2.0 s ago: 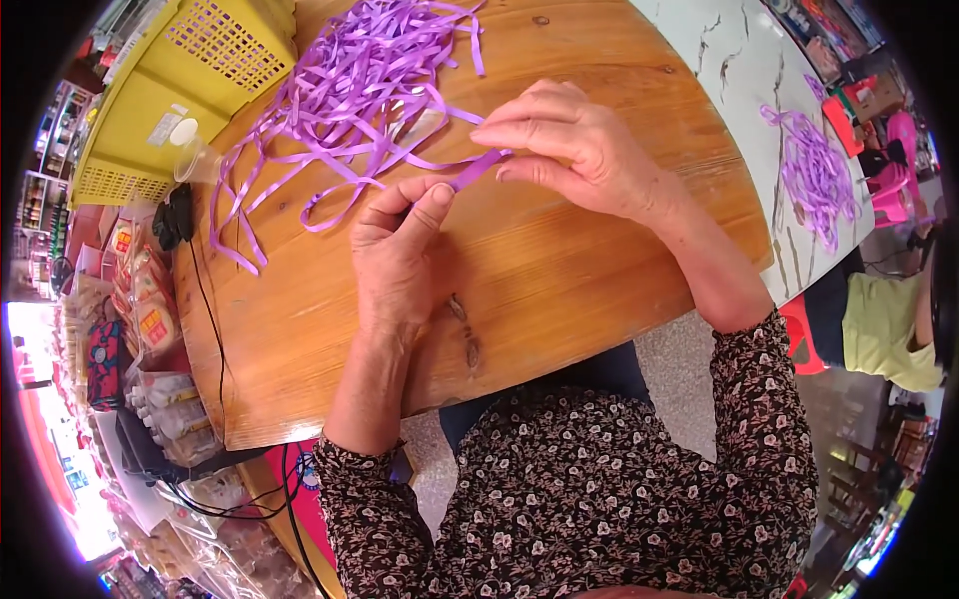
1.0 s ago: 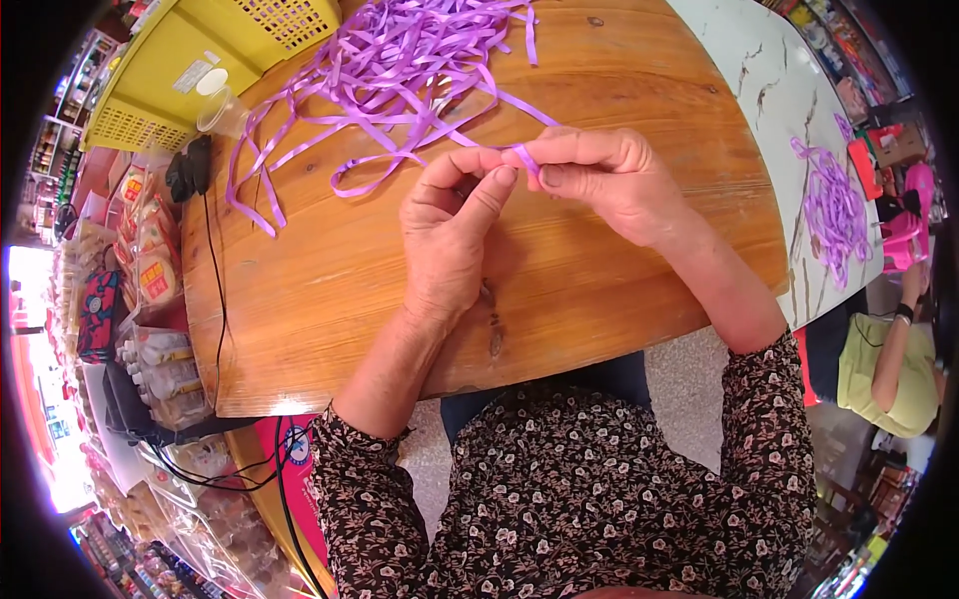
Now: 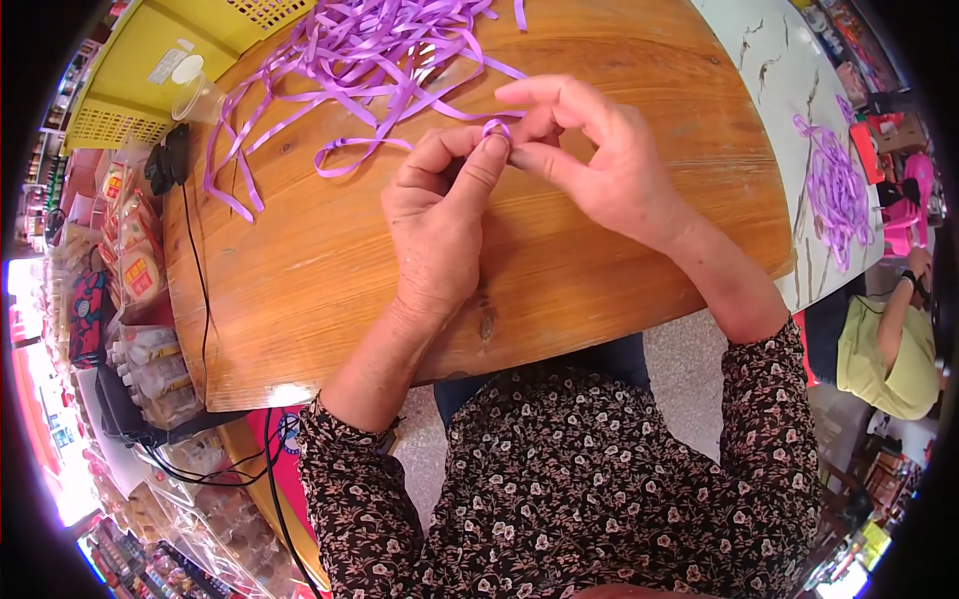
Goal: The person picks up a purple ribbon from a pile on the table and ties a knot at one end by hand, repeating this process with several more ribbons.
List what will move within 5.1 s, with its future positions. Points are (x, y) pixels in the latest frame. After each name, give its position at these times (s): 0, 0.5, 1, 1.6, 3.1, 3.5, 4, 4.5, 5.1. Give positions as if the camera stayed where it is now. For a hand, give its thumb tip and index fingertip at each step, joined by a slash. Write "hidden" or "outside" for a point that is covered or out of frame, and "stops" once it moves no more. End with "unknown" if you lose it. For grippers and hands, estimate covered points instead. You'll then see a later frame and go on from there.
purple ribbon: (360, 142) (366, 139) (369, 141) (371, 141) (403, 143) (409, 138) (386, 142) (389, 140) (370, 141)
left hand: (501, 148)/(501, 134) (502, 155)/(506, 153) (515, 171)/(515, 167) (515, 153)/(506, 146) (485, 174)/(500, 152) (477, 171)/(487, 160) (492, 164)/(491, 152) (507, 168)/(505, 159) (485, 162)/(480, 154)
right hand: (521, 150)/(508, 119) (540, 168)/(516, 138) (551, 175)/(522, 144) (533, 157)/(531, 143) (519, 180)/(525, 168) (529, 149)/(528, 143) (562, 119)/(545, 79) (542, 174)/(535, 148) (580, 133)/(565, 109)

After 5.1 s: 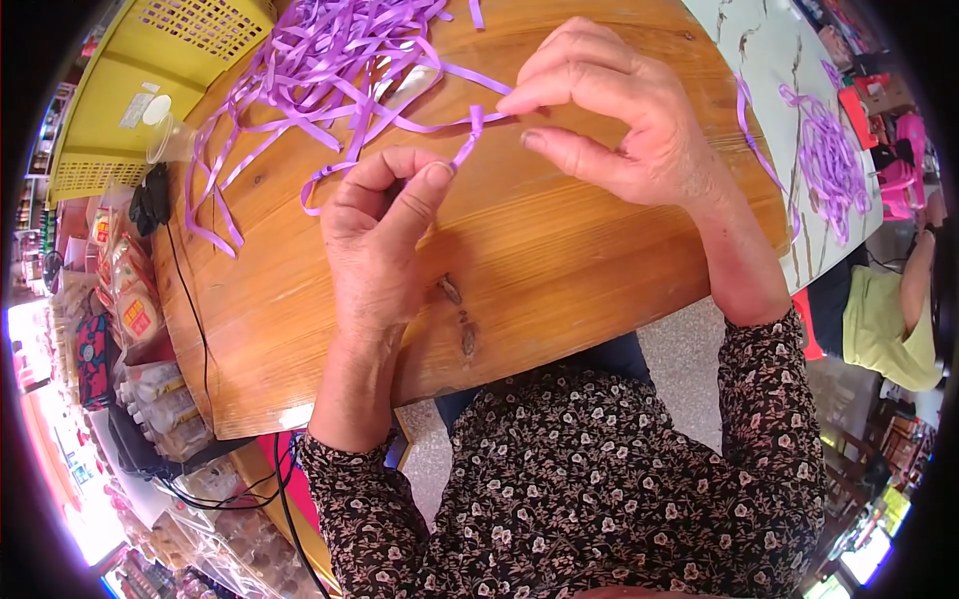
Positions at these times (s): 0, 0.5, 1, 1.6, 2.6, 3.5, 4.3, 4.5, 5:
purple ribbon: (330, 169) (344, 167) (361, 153) (391, 97) (416, 182) stops
purple ribbon with clasp: (757, 153) (757, 153) (757, 153) (757, 153) (641, 182) (600, 189) (613, 174) (617, 175) (595, 180)
left hand: (444, 178)/(439, 169) (465, 184)/(459, 175) (433, 182)/(426, 181) (381, 156)/(377, 139) (706, 218)/(731, 147) (617, 218)/(621, 198) (614, 246)/(620, 229) (588, 246)/(596, 228) (591, 255)/(590, 231)
right hand: (540, 135)/(516, 114) (513, 162)/(480, 125) (500, 175)/(517, 164) (594, 16)/outside (721, 206)/(722, 174) (661, 208)/(658, 173) (654, 249)/(656, 214) (672, 258)/(676, 221) (629, 256)/(626, 216)

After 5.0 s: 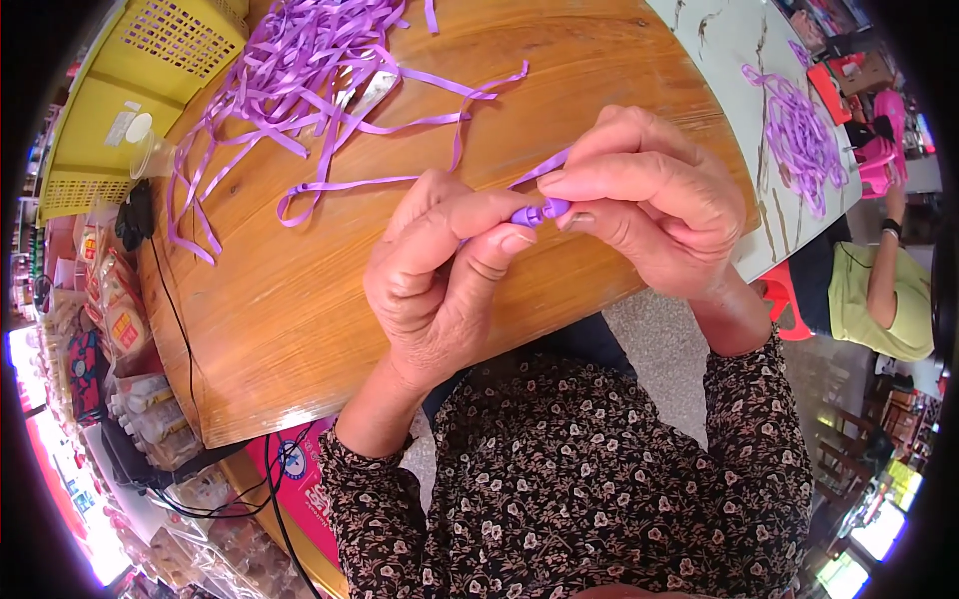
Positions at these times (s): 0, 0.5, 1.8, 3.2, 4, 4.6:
purple ribbon with clasp: (547, 165) (551, 161) (542, 160) (517, 159) (532, 149) (526, 152)
left hand: (531, 227)/(527, 203) (541, 230)/(532, 202) (552, 247)/(539, 218) (550, 278)/(545, 250) (542, 297)/(561, 256) (563, 241)/(550, 219)
right hand: (567, 223)/(555, 182) (569, 220)/(558, 185) (564, 246)/(558, 204) (572, 282)/(568, 240) (589, 288)/(609, 285) (577, 287)/(574, 213)

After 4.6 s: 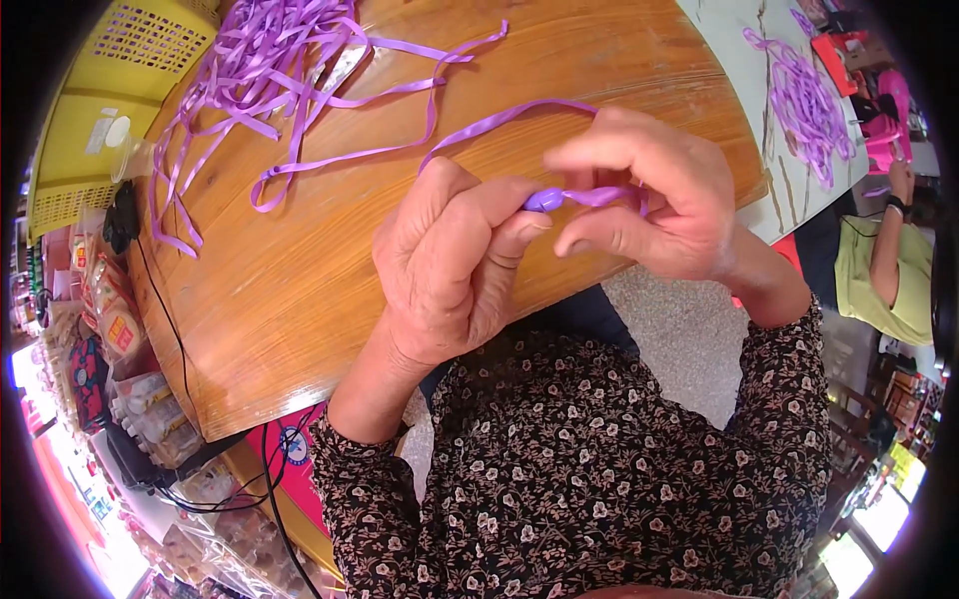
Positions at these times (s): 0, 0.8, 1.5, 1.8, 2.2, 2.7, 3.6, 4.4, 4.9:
purple ribbon with clasp: (506, 114) (519, 96) (525, 90) (519, 105) (511, 138) (508, 133) (524, 129) (549, 107) (728, 137)
left hand: (547, 209)/(530, 185) (525, 197)/(534, 189) (557, 252)/(554, 228) (554, 263)/(555, 238) (555, 226)/(540, 211) (554, 226)/(539, 212) (567, 230)/(558, 204) (510, 178)/(503, 174) (496, 170)/(508, 111)
right hand: (564, 261)/(558, 177) (559, 200)/(538, 146) (591, 254)/(587, 216) (581, 233)/(596, 279) (586, 237)/(571, 184) (573, 222)/(569, 182) (610, 243)/(600, 267) (696, 107)/(669, 131) unknown

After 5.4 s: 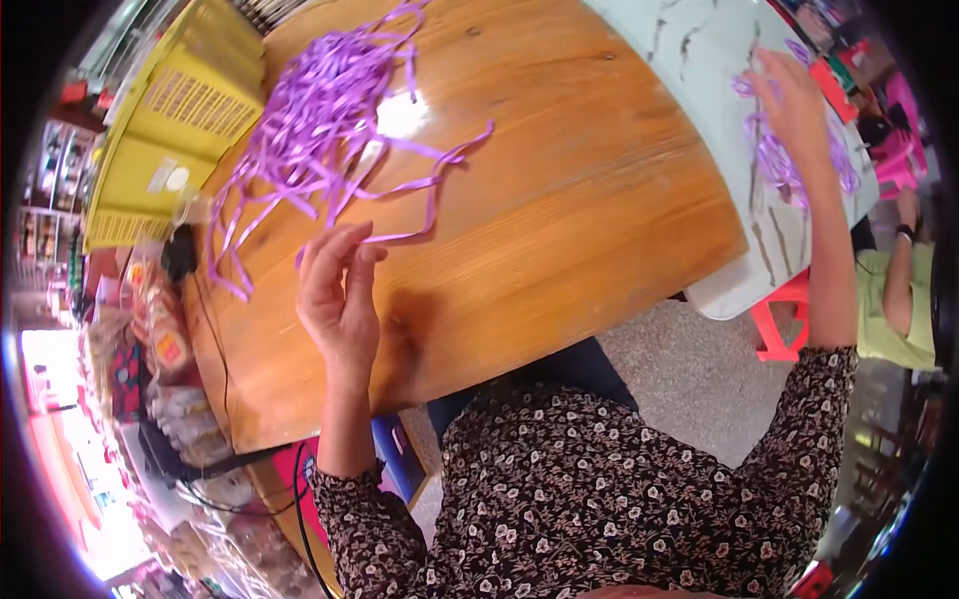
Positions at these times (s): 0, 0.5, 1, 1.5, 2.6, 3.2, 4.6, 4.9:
purple ribbon: (397, 237) (397, 237) (381, 236) (313, 261) (411, 358) (292, 324) (283, 291) (279, 296)
left hand: (371, 247)/(371, 225) (370, 244)/(368, 229) (338, 241)/(334, 223) (399, 266)/(389, 245) (382, 370)/(375, 347) (328, 275)/(296, 248) (392, 190)/(407, 186) (375, 181)/(376, 165)
right hand: (754, 70)/(759, 51) (502, 116)/(485, 100) (502, 124)/(504, 118) (414, 209)/(396, 202) (373, 253)/(357, 251) (348, 211)/(323, 208) (432, 179)/(407, 161) (434, 168)/(425, 157)

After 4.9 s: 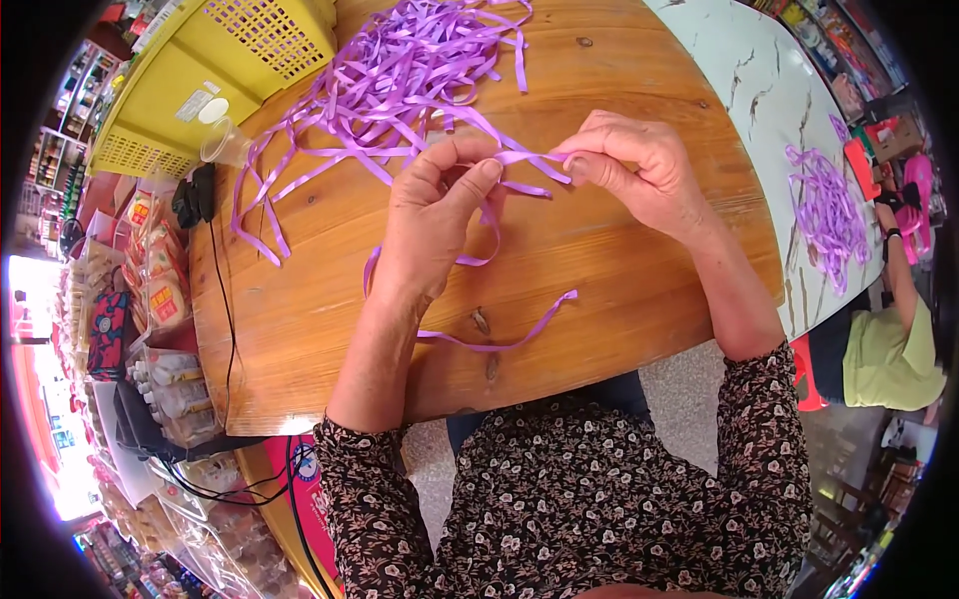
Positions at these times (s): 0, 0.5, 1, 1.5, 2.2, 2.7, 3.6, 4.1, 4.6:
left hand: (498, 163)/(498, 146) (542, 195)/(546, 178) (521, 177)/(530, 174) (517, 181)/(527, 174) (519, 183)/(529, 184) (509, 173)/(515, 179) (525, 183)/(521, 171) (529, 189)/(529, 178) (528, 192)/(530, 189)
right hand: (572, 169)/(562, 155) (563, 169)/(555, 190) (578, 148)/(572, 172) (593, 136)/(578, 109) (558, 191)/(546, 154) (572, 179)/(557, 161) (556, 180)/(530, 156) (549, 186)/(536, 164) (551, 201)/(531, 175)

